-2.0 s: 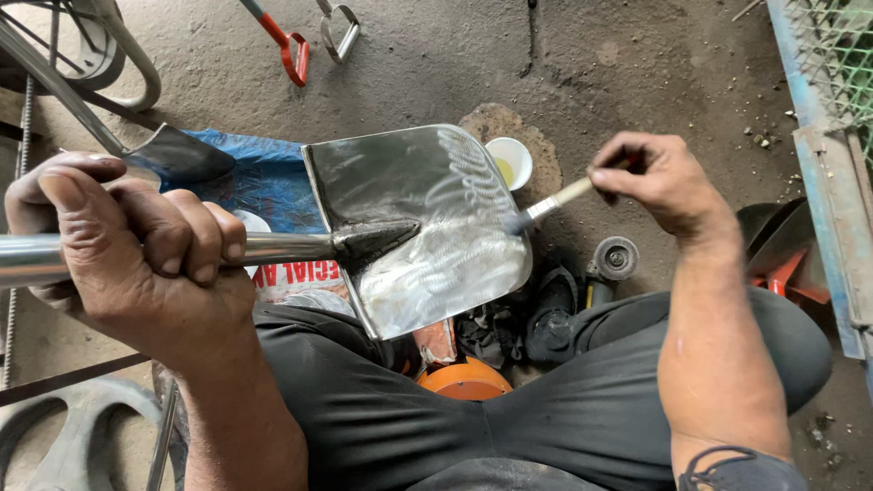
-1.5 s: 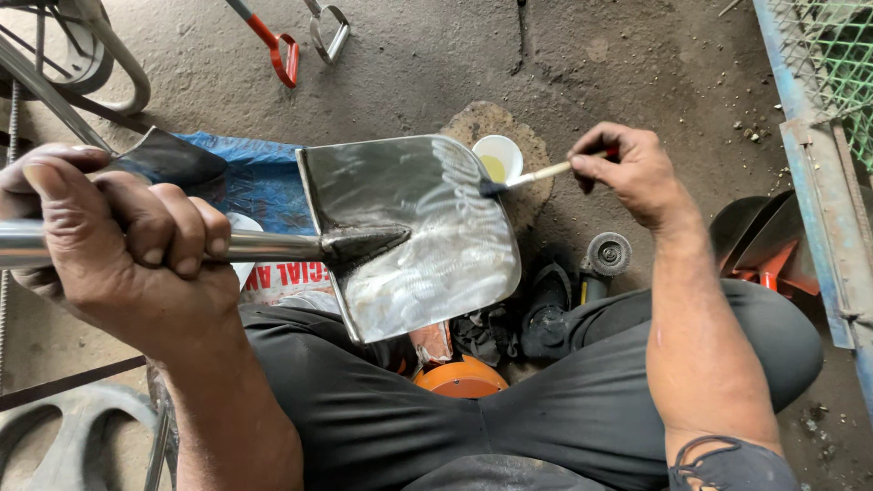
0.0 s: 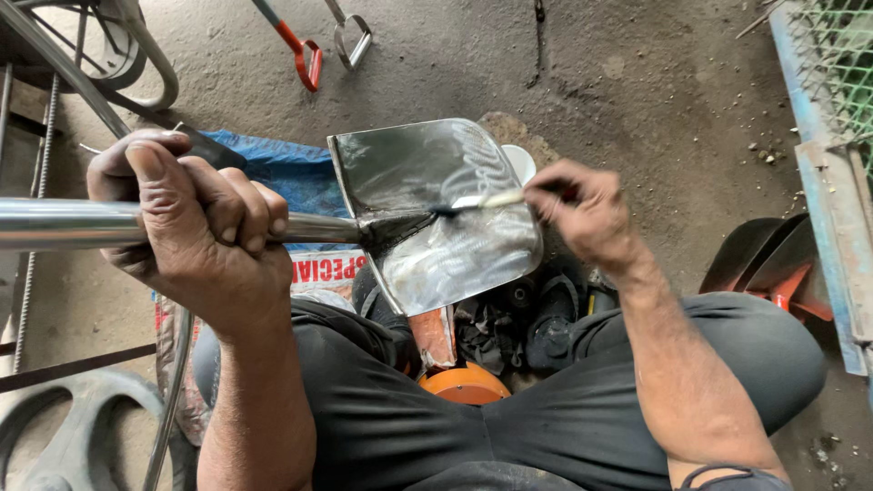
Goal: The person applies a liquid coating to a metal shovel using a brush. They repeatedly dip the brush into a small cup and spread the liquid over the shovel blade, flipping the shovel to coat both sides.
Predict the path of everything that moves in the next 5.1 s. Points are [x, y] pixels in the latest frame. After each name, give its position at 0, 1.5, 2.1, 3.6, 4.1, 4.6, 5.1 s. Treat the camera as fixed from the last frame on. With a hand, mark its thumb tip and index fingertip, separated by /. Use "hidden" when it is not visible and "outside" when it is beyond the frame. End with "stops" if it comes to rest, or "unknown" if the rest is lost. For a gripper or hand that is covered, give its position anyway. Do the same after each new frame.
shiny steel shovel: [366, 232] [395, 245] [393, 236] [354, 189] [337, 176] [335, 172] [357, 174]
small paintbrush with cream handle: [494, 200] [474, 231] [462, 249] [538, 200] [540, 191] [469, 235] [489, 175]
left hand: [133, 163]/[189, 169] [297, 165]/[318, 168] [311, 158]/[327, 161] [109, 208]/[162, 193] [98, 214]/[143, 196] [94, 218]/[146, 199] [151, 225]/[191, 204]
right hand: [532, 187]/[527, 193] [520, 215]/[525, 209] [502, 247]/[504, 237] [567, 198]/[568, 200] [560, 196]/[563, 196] [514, 242]/[513, 228] [512, 191]/[509, 188]

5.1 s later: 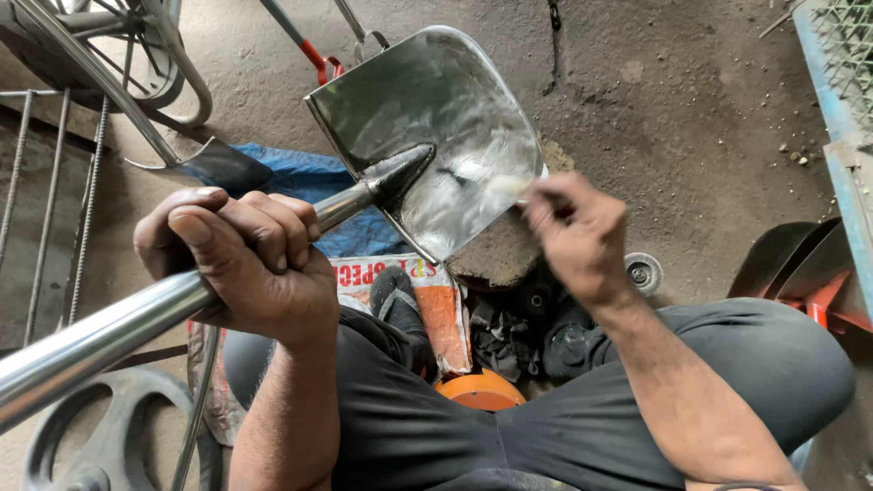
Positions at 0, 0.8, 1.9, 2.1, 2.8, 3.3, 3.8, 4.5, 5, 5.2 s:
shiny steel shovel: [372, 187] [374, 198] [350, 197] [345, 201] [366, 223] [384, 246] [374, 238] [360, 207] [370, 196] [374, 193]
small paintbrush with cream handle: [502, 184] [543, 158] [562, 186] [538, 217] [583, 163] [574, 141] [563, 188] [566, 175] [534, 182] [515, 179]
left hand: [183, 238]/[219, 217] [190, 245]/[222, 223] [121, 233]/[180, 220] [117, 238]/[167, 224] [103, 247]/[171, 220] [123, 230]/[200, 223] [118, 215]/[191, 201] [134, 224]/[183, 200] [181, 233]/[224, 214] [194, 242]/[235, 221]
right hand: [525, 200]/[522, 197] [569, 165]/[572, 162] [579, 193]/[592, 194] [579, 210]/[591, 211] [610, 164]/[625, 160] [599, 149]/[609, 140] [596, 184]/[600, 190] [584, 179]/[589, 180] [552, 188]/[555, 188] [541, 187]/[540, 191]

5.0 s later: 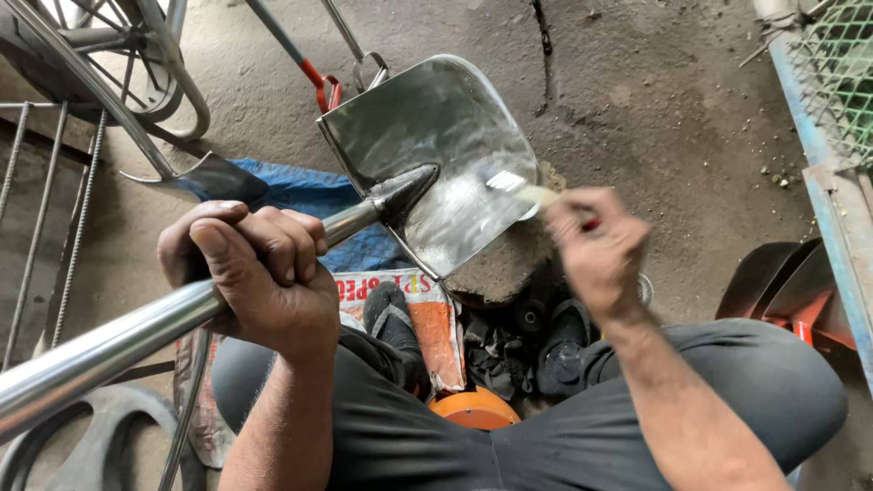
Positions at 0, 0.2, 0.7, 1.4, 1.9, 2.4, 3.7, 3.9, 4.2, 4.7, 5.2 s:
shiny steel shovel: [379, 205] [384, 202] [395, 218] [398, 221] [406, 225] [421, 238] [428, 250] [425, 247] [421, 243] [425, 252] [443, 263]
small paintbrush with cream handle: [535, 194] [516, 191] [509, 183] [481, 192] [525, 158] [489, 182] [547, 154] [552, 152] [475, 210] [475, 213] [476, 197]
left hand: [194, 238]/[236, 220] [207, 247]/[245, 227] [233, 253]/[268, 233] [233, 258]/[268, 238] [258, 270]/[298, 244] [293, 259]/[322, 242] [325, 269]/[347, 255] [307, 265]/[331, 248] [285, 256]/[315, 240] [292, 265]/[325, 244] [363, 261]/[381, 250]
right hand: [552, 200]/[555, 200] [542, 199]/[541, 203] [539, 183]/[539, 182] [519, 198]/[513, 187] [554, 170]/[552, 166] [529, 186]/[521, 184] [568, 163]/[568, 159] [576, 163]/[576, 156] [518, 215]/[509, 205] [514, 218]/[507, 210] [518, 205]/[515, 200]

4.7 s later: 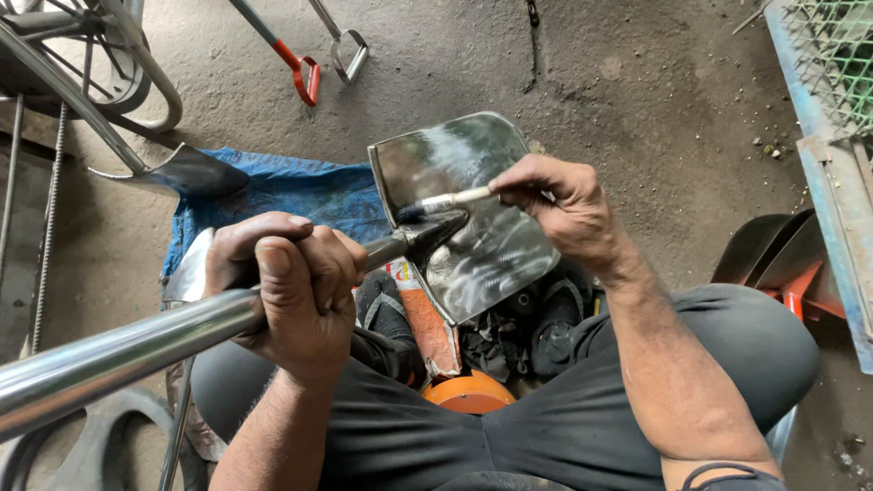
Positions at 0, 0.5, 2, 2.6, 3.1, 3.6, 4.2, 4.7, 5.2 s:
shiny steel shovel: [408, 240] [427, 251] [392, 245] [375, 239] [367, 224] [378, 224] [382, 226] [385, 220] [390, 215]
small paintbrush with cream handle: [461, 198] [461, 181] [544, 146] [486, 197] [503, 164] [462, 181] [501, 169] [467, 210] [491, 174]
left hand: [264, 260]/[301, 236] [341, 252]/[362, 240] [196, 243]/[242, 219] [133, 234]/[188, 217] [128, 248]/[180, 225] [189, 257]/[226, 227] [233, 266]/[263, 230] [206, 220]/[236, 207] [200, 253]/[243, 218]
right hand: [501, 201]/[494, 194] [505, 188]/[502, 183] [579, 150]/[572, 137] [525, 192]/[519, 188] [523, 175]/[524, 169] [496, 186]/[487, 180] [534, 163]/[521, 161] [516, 202]/[507, 196] [529, 179]/[526, 175]

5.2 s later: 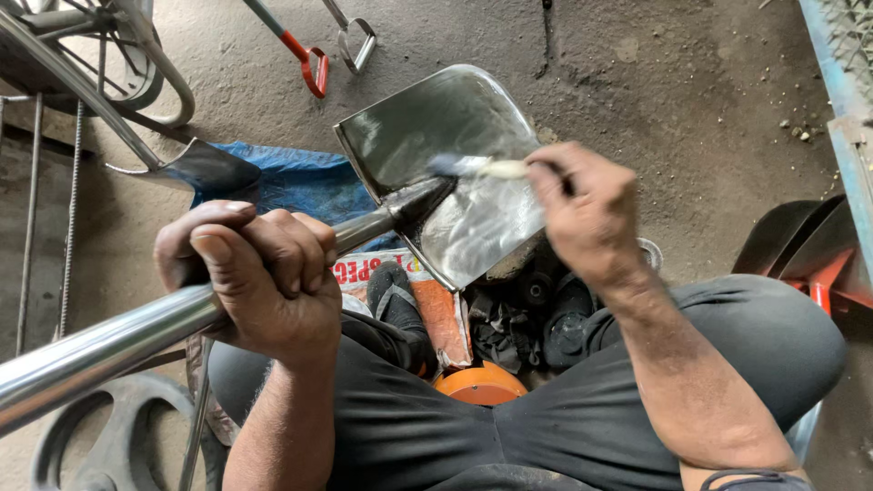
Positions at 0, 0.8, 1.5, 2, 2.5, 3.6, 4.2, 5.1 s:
shiny steel shovel: [391, 213] [391, 217] [377, 211] [370, 206] [361, 208] [346, 205] [347, 201] [359, 199]
small paintbrush with cream handle: [498, 168] [525, 164] [512, 167] [469, 227] [530, 204] [559, 164] [571, 192] [475, 233]
left hand: [199, 254]/[242, 218] [238, 279]/[279, 236] [195, 253]/[239, 218] [179, 257]/[226, 221] [165, 240]/[209, 217] [131, 255]/[184, 230] [112, 271]/[168, 239] [151, 276]/[206, 240]
right hand: [537, 172]/[534, 169] [553, 164]/[550, 155] [545, 175]/[539, 168] [529, 225]/[517, 224] [576, 201]/[565, 192] [595, 172]/[591, 161] [597, 199]/[610, 184] [509, 247]/[520, 241]

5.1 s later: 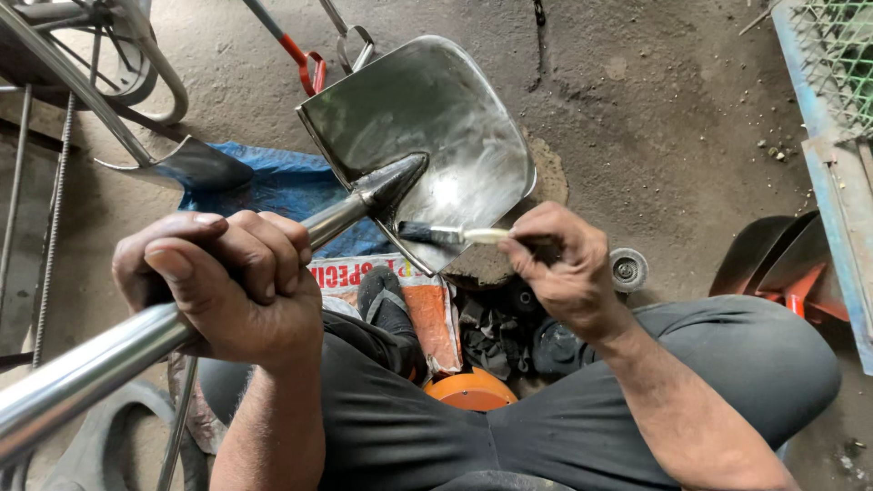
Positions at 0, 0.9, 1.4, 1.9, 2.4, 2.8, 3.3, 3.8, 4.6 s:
shiny steel shovel: [363, 199] [351, 205] [342, 196] [336, 219] [354, 242] [367, 248] [360, 243] [362, 230] [385, 229]
small paintbrush with cream handle: [475, 236] [517, 225] [510, 215] [568, 170] [566, 141] [539, 128] [595, 163] [555, 160] [490, 180]
left hand: [154, 270]/[209, 236] [118, 259]/[176, 234] [89, 268]/[148, 240] [21, 288]/[113, 249] [43, 267]/[121, 263] [42, 280]/[139, 254] [50, 261]/[137, 235] [87, 260]/[166, 233] [215, 271]/[267, 240]
right hand: [508, 251]/[519, 245] [561, 214]/[574, 218] [544, 224]/[560, 226] [599, 166]/[616, 168] [595, 139]/[610, 141] [573, 131]/[588, 133] [619, 151]/[632, 156] [571, 164]/[587, 171] [511, 184]/[509, 179]

